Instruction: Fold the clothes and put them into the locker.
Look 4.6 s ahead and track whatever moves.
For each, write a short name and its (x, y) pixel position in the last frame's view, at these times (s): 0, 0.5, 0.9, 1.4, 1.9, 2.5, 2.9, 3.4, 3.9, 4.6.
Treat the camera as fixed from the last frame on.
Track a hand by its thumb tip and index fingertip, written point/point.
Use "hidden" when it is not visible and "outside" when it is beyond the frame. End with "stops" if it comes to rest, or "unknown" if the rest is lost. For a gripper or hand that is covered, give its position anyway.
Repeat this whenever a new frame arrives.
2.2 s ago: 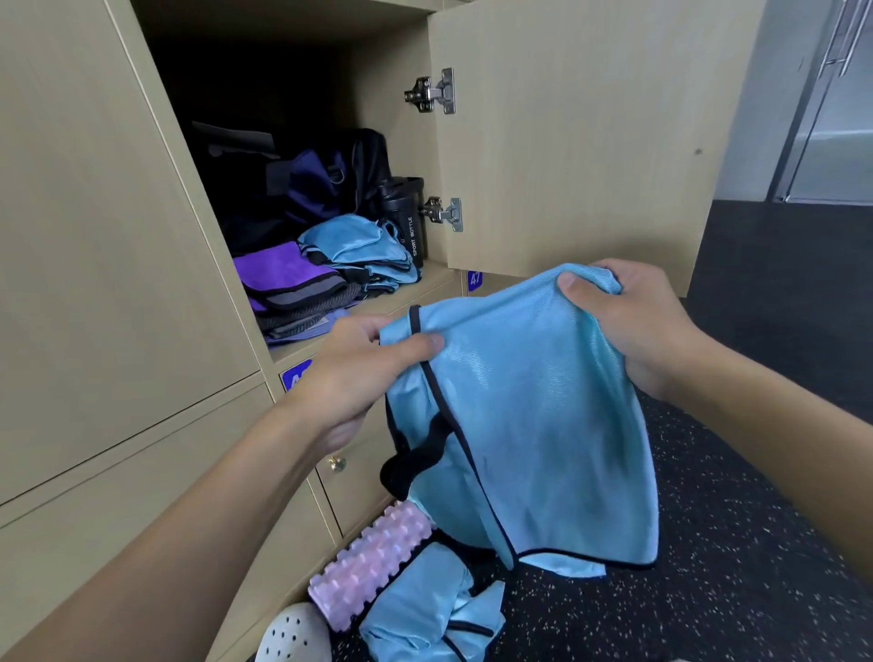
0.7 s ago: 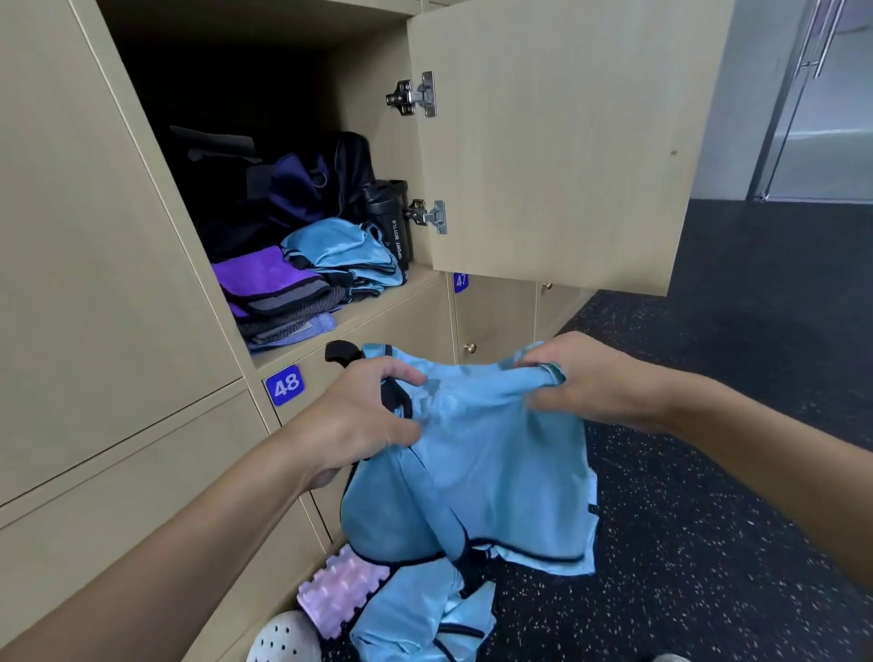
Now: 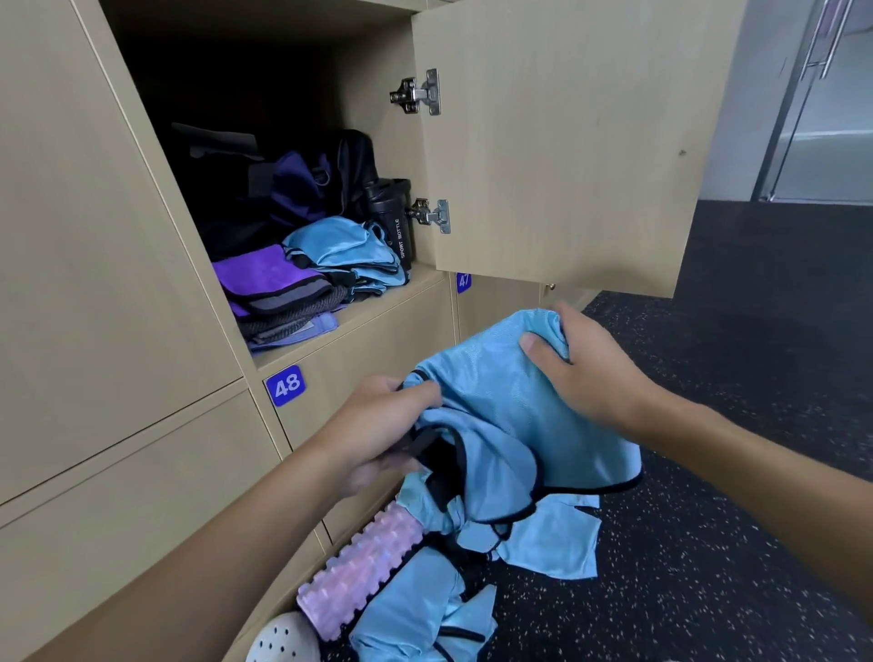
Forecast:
light blue sports bib with black trim: (511, 416) (478, 414) (427, 348) (378, 275) (331, 240) (322, 253) (323, 250) (338, 235) (324, 234) (324, 234)
light blue sports bib with black trim: (436, 512) (436, 512) (436, 512) (436, 512) (436, 512) (436, 512) (436, 512) (436, 512) (436, 512) (449, 490)
left hand: (441, 405)/(443, 410) (449, 379)/(474, 392) (425, 328)/(432, 329) (350, 268)/(360, 269) (312, 229)/(283, 216) (322, 250)/(298, 220) (324, 252)/(299, 223) (335, 250)/(321, 231) (450, 449)/(446, 441) (473, 526)/(470, 524)
right hand: (521, 331)/(539, 342) (460, 389)/(460, 364) (457, 329)/(440, 337) (381, 253)/(391, 232) (333, 220)/(347, 187) (331, 243)/(327, 219) (332, 243)/(329, 219) (371, 261)/(370, 233) (487, 444)/(486, 445) (490, 514)/(498, 506)

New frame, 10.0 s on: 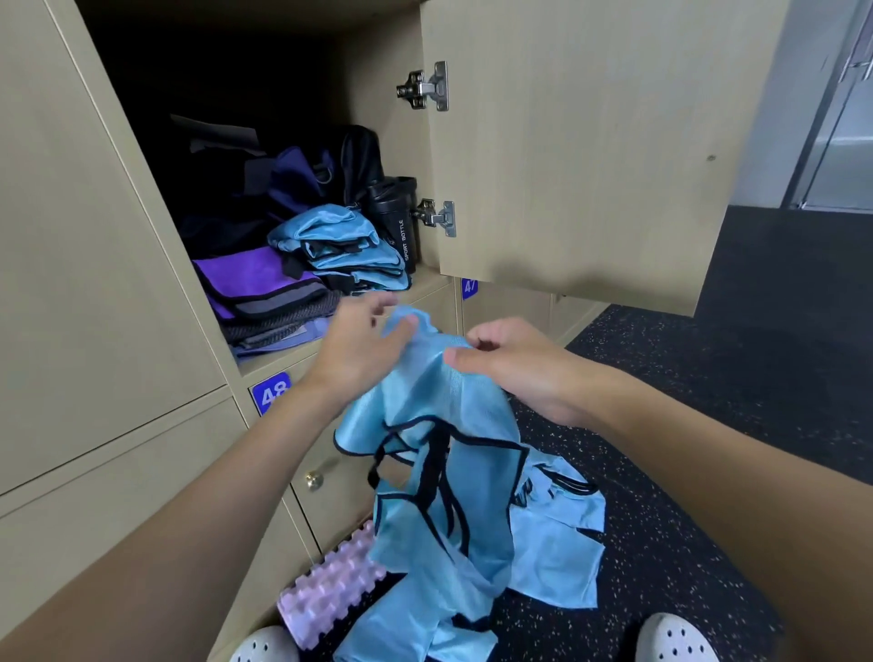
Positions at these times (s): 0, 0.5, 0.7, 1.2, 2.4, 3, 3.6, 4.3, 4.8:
light blue sports bib with black trim: (439, 457) (469, 482) (445, 475) (431, 468) (460, 481) (464, 479) (483, 461) (431, 480) (469, 463)
left hand: (412, 314)/(406, 316) (431, 345)/(427, 351) (412, 323)/(417, 330) (364, 303)/(395, 306) (436, 329)/(441, 350) (446, 330)/(449, 327) (467, 373)/(475, 364) (432, 356)/(441, 351) (386, 366)/(407, 367)
right hand: (442, 355)/(464, 367) (463, 314)/(441, 339) (447, 352)/(449, 360) (451, 385)/(440, 363) (495, 306)/(482, 314) (483, 301)/(478, 310) (471, 261)/(472, 280) (464, 359)/(463, 377) (509, 301)/(509, 318)

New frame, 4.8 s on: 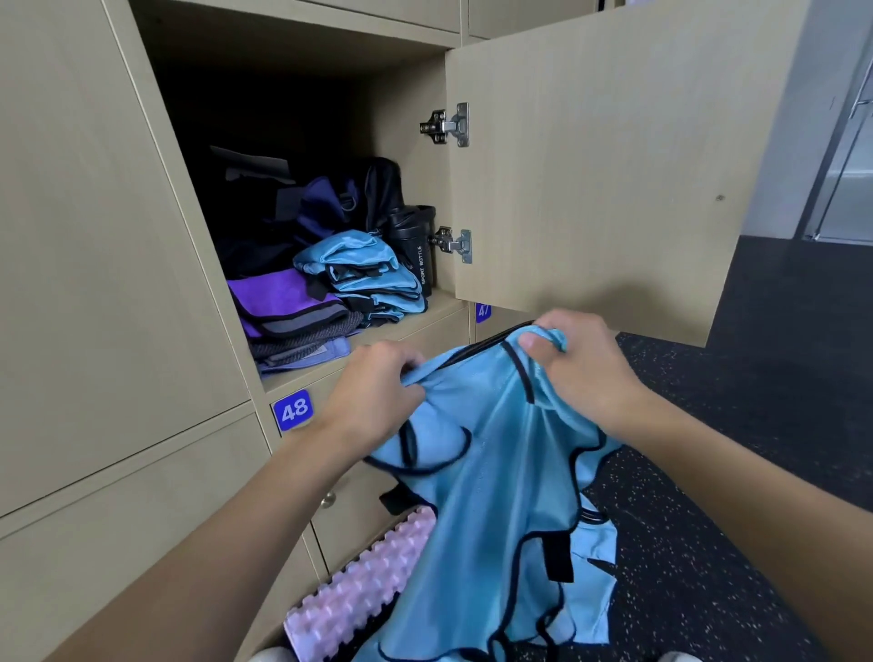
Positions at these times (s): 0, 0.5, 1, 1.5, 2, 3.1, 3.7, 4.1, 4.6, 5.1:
light blue sports bib with black trim: (484, 485) (455, 515) (488, 495) (497, 505) (487, 483) (500, 480) (490, 512) (483, 502) (489, 493) (492, 491)
left hand: (406, 387)/(426, 389) (446, 379)/(460, 377) (415, 381)/(434, 378) (458, 357)/(456, 360) (466, 372)/(446, 371) (428, 347)/(441, 349) (479, 372)/(481, 362) (460, 374)/(470, 363) (474, 373)/(469, 354) (471, 380)/(461, 354)
right hand: (525, 329)/(526, 345) (463, 389)/(468, 398) (507, 341)/(503, 358) (474, 372)/(463, 378) (492, 340)/(482, 350) (528, 318)/(527, 334) (506, 361)/(485, 351) (490, 366)/(480, 357) (496, 378)/(482, 384) (490, 387)/(490, 383)

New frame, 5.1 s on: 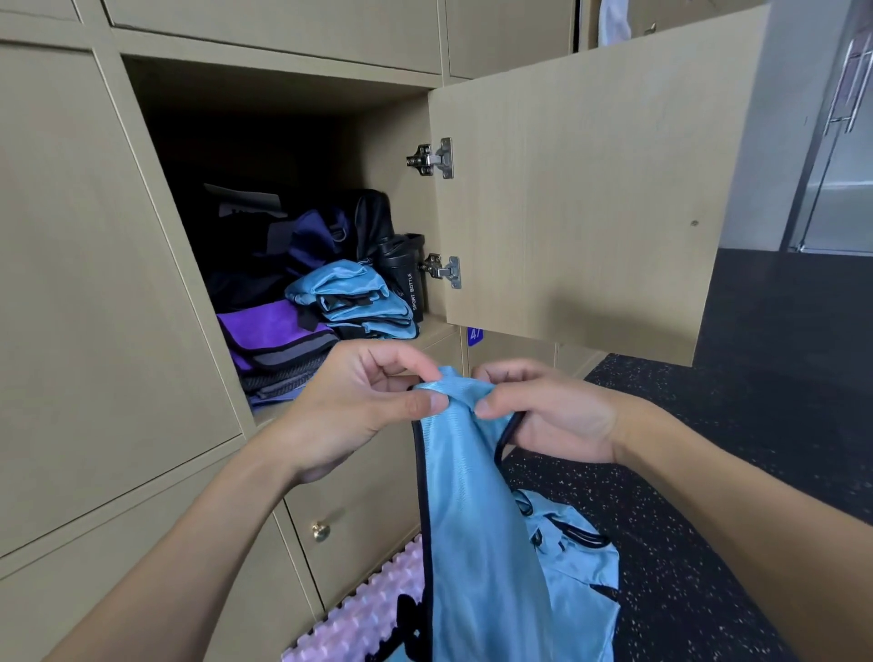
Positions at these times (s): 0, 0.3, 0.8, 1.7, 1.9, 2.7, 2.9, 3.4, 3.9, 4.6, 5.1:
light blue sports bib with black trim: (477, 525) (471, 523) (487, 508) (486, 485) (472, 480) (500, 521) (466, 525) (452, 521) (467, 508) (452, 496) (464, 486)
left hand: (454, 413)/(443, 389) (434, 393)/(428, 379) (421, 378)/(422, 369) (463, 397)/(473, 389) (430, 359)/(446, 353) (452, 403)/(403, 317) (427, 371)/(393, 325) (446, 413)/(428, 354) (416, 402)/(421, 375) (426, 390)/(409, 343) (421, 455)/(428, 378)
right hand: (474, 419)/(474, 415) (471, 410)/(504, 401) (493, 358)/(510, 368) (479, 369)/(470, 359) (474, 373)/(461, 349) (503, 354)/(528, 318) (475, 422)/(480, 337) (483, 400)/(472, 359) (471, 421)/(469, 355) (486, 410)/(485, 337) (480, 428)/(478, 375)

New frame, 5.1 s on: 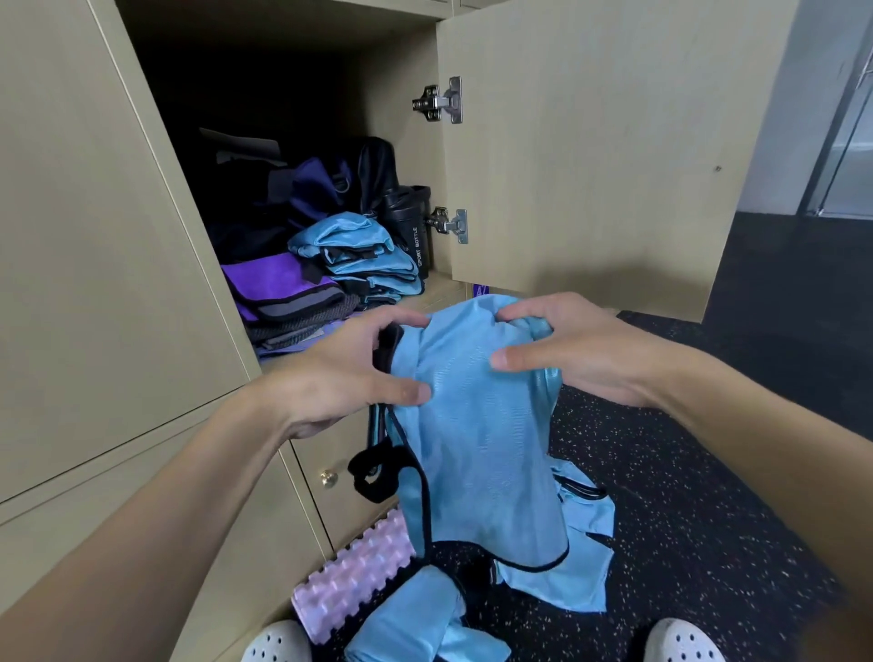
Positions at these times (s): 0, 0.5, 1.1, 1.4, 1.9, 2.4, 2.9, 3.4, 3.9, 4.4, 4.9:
light blue sports bib with black trim: (471, 430) (458, 435) (505, 442) (516, 440) (494, 412) (488, 406) (458, 407) (484, 437) (494, 420) (470, 426) (451, 368)
left hand: (429, 399)/(437, 325) (394, 370)/(378, 374) (439, 366)/(428, 332) (446, 409)/(451, 346) (440, 365)/(414, 303) (469, 357)/(378, 261) (419, 321)/(332, 264) (456, 405)/(446, 333) (418, 388)/(409, 392) (403, 358)/(382, 366) (436, 334)/(429, 339)
right hand: (489, 373)/(486, 324) (495, 353)/(512, 353) (510, 329)/(498, 319) (514, 326)/(508, 317) (508, 322)/(489, 308) (517, 292)/(501, 288) (472, 355)/(530, 246) (490, 405)/(471, 332) (515, 379)/(541, 388) (505, 384)/(512, 338) (448, 386)/(452, 329)

